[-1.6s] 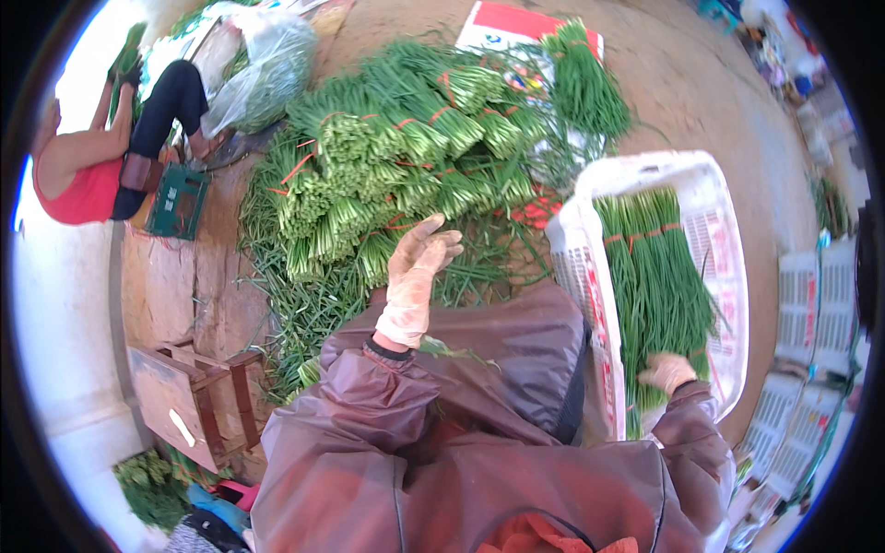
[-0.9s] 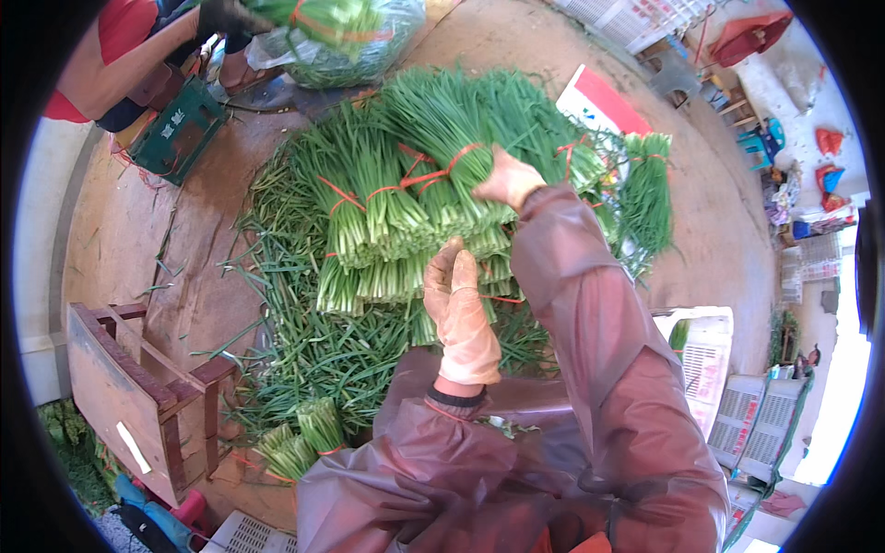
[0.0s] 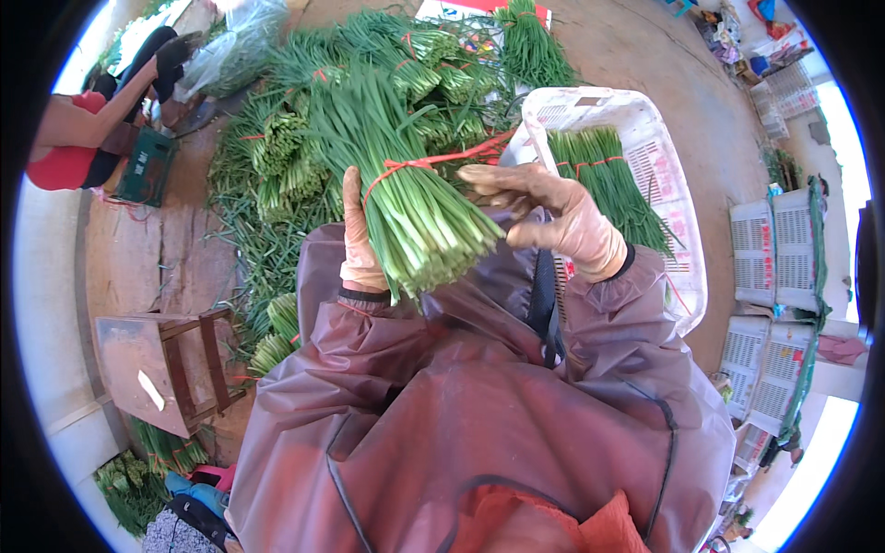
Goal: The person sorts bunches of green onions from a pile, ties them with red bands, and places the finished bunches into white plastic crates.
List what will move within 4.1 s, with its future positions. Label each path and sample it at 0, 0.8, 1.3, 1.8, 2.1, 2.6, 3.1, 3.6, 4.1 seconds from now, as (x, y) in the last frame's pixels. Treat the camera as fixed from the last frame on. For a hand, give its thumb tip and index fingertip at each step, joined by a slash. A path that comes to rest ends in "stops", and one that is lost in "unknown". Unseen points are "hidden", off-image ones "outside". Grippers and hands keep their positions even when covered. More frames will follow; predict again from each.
green onion bunch with red band: (390, 173) (390, 194) (378, 195) (371, 177) (405, 190) (434, 188) (445, 173) (449, 167) (430, 181)
left hand: (349, 171)/(413, 164) (323, 181)/(367, 153) (317, 195)/(365, 156) (345, 210)/(395, 189) (421, 239)/(411, 209) (445, 217)/(423, 191) (446, 212)/(434, 179) (456, 204)/(437, 175) (433, 223)/(412, 192)
right hand: (504, 238)/(482, 182) (466, 253)/(458, 225) (435, 368)/(428, 359) (519, 175)/(502, 147) (421, 203)/(434, 167) (460, 186)/(460, 154) (458, 199)/(475, 160) (458, 189)/(530, 120) (471, 184)/(502, 80)

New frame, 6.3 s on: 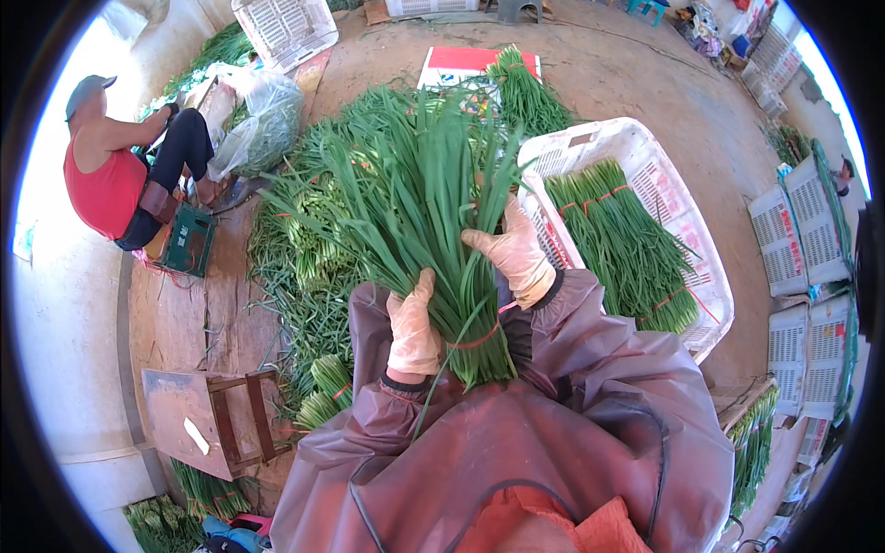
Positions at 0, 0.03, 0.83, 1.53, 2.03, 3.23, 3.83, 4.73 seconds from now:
green onion bunch with red band: (440, 249) (439, 250) (435, 242) (444, 234) (436, 243) (433, 266) (433, 257) (422, 265)
left hand: (425, 273)/(422, 258) (426, 273)/(423, 258) (428, 278)/(423, 262) (371, 295)/(388, 305) (455, 277)/(437, 249) (434, 297)/(418, 274) (442, 293)/(421, 266) (436, 288)/(414, 267)
right hand: (459, 240)/(485, 175) (459, 242)/(490, 171) (550, 104)/(548, 80) (491, 267)/(448, 281) (424, 261)/(440, 215) (435, 294)/(471, 228) (471, 199)/(502, 158) (431, 270)/(441, 245)

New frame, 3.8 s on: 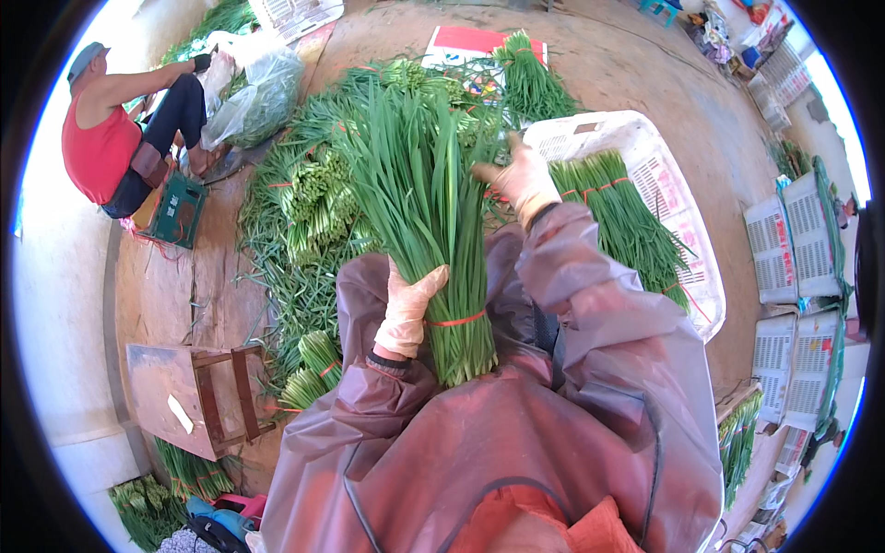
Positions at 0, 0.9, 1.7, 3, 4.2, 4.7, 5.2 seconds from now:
green onion bunch with red band: (436, 232) (424, 240) (410, 247) (615, 168) hidden hidden hidden
green onion bunch with red band: hidden hidden hidden hidden (386, 112) (326, 118) (338, 133)
left hand: (443, 271)/(422, 241) (438, 265)/(415, 242) (405, 259)/(399, 241) (525, 95)/(519, 86) (399, 202)/(397, 191) (354, 180)/(355, 177) (343, 170)/(344, 185)
right hand: (477, 176)/(511, 139) (434, 246)/(445, 221) (449, 225)/(493, 167) (610, 225)/(614, 155) (551, 173)/(561, 136) (340, 143)/(357, 97) (374, 164)/(379, 150)

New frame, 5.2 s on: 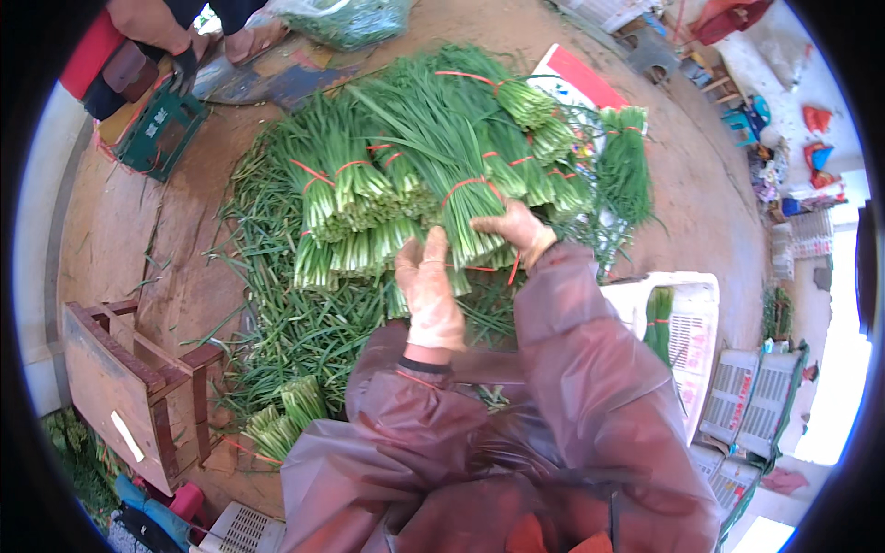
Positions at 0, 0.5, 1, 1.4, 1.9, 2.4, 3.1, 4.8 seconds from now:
green onion bunch with red band: (445, 163) (544, 372) (451, 373) (520, 442) (511, 418) (528, 411) (538, 407) (708, 346)
left hand: (437, 231)/(418, 235) (470, 342)/(547, 328) (361, 370)/(416, 331) (405, 392)/(468, 369) (524, 460)/(519, 411) (499, 435)/(506, 402) (514, 427)/(517, 401) (749, 319)/(763, 290)
right hand: (469, 225)/(470, 194) (571, 447)/(536, 380) (635, 505)/(616, 494) (532, 476)/(533, 457) (578, 427)/(590, 358) (536, 410)/(539, 379) (557, 398)/(569, 362) (667, 435)/(719, 371)

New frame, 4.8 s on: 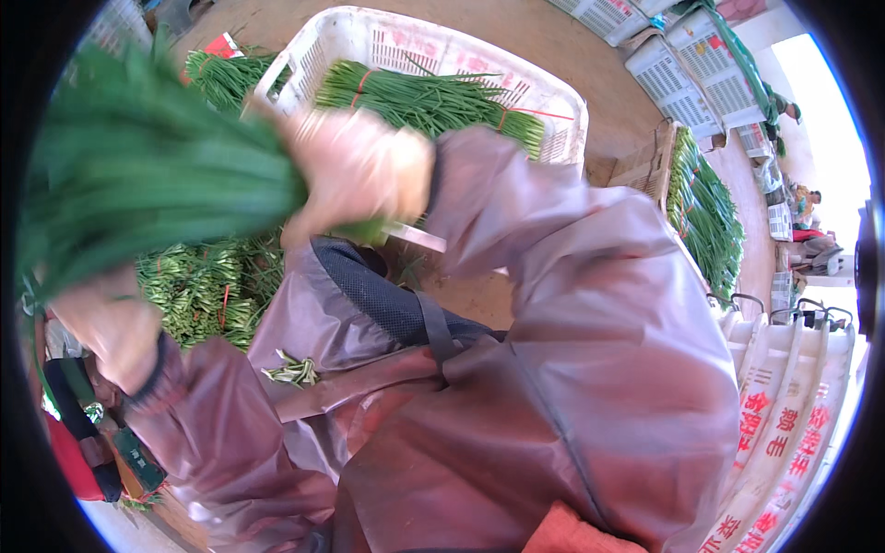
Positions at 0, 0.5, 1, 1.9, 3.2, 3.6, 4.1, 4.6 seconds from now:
green onion bunch with red band: (194, 173) (446, 179) (439, 181) (449, 163) (427, 127) stops
left hand: (87, 247)/(78, 211) (156, 292)/(156, 281) (203, 373)/(203, 361) (217, 303)/(219, 296) (445, 194)/(453, 169) (453, 191)/(458, 163) (453, 190)/(461, 167) (446, 184)/(446, 162)
right hand: (298, 242)/(266, 111) (507, 185)/(499, 135) (497, 190)/(506, 134) (499, 175)/(519, 148) (432, 127)/(428, 116) (424, 133)/(426, 133) (456, 90)/(440, 92) (379, 138)/(370, 123)

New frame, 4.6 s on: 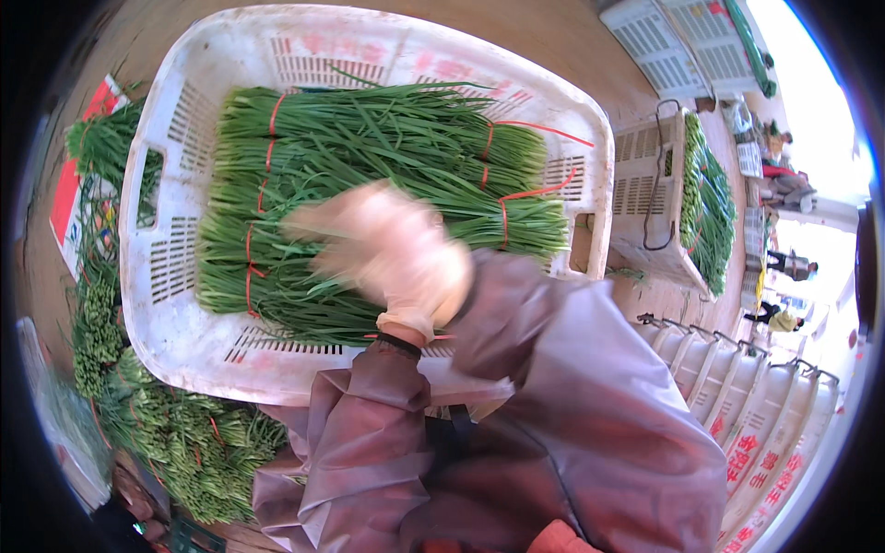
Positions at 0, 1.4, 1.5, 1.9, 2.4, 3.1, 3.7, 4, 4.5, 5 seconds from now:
green onion bunch with red band: (436, 221) (436, 221) (436, 221) (436, 221) (436, 221) (420, 192) (439, 230) (421, 229) stops
left hand: (432, 248)/(426, 215) (460, 263)/(482, 219) (462, 263)/(482, 220) (468, 266)/(472, 236) (471, 262)/(475, 235) (515, 276)/(518, 247) (435, 272)/(439, 217) (411, 258)/(410, 210) (349, 385)/(333, 341) (272, 480)/(245, 467)
right hand: (336, 273)/(311, 236) (465, 191)/(465, 171) (465, 190)/(465, 164) (440, 206)/(428, 195) (428, 199)/(409, 165) (492, 209)/(501, 168) (476, 232)/(503, 166) (465, 228)/(499, 170) (474, 231)/(502, 179) (453, 321)/(437, 276)

